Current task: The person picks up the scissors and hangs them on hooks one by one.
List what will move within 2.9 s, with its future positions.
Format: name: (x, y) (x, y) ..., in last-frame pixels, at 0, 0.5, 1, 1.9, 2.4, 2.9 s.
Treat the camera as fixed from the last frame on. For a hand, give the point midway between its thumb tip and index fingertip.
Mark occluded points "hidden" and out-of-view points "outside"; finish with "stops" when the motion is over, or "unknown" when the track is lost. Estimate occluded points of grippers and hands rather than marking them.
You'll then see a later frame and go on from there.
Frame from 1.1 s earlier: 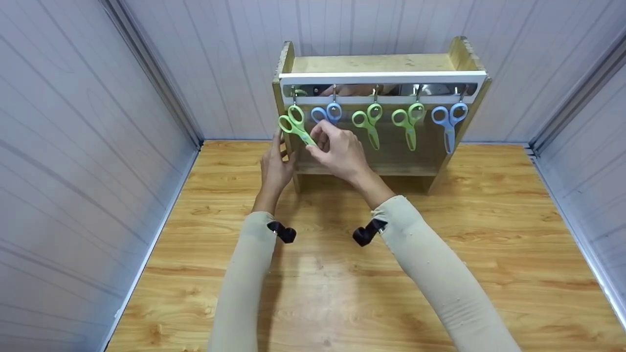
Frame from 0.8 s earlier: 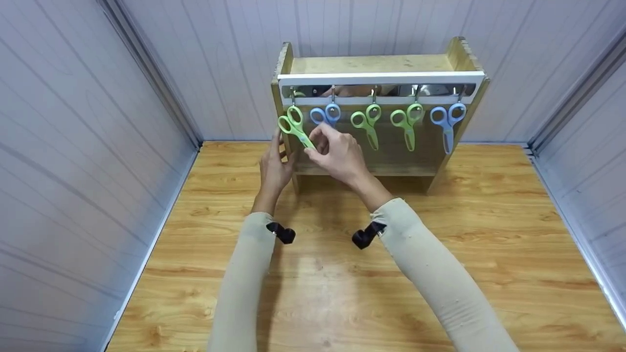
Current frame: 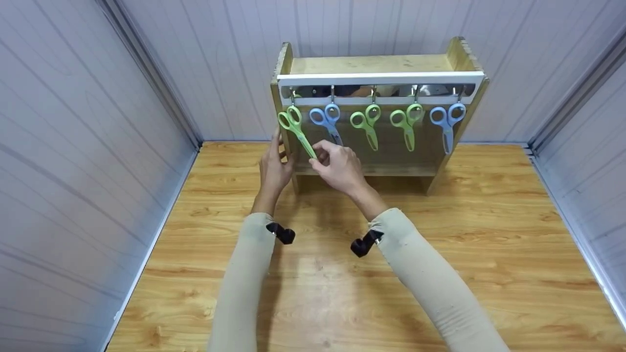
right hand: (308, 153) (308, 155) (304, 157) (309, 153) (315, 151) (333, 158)

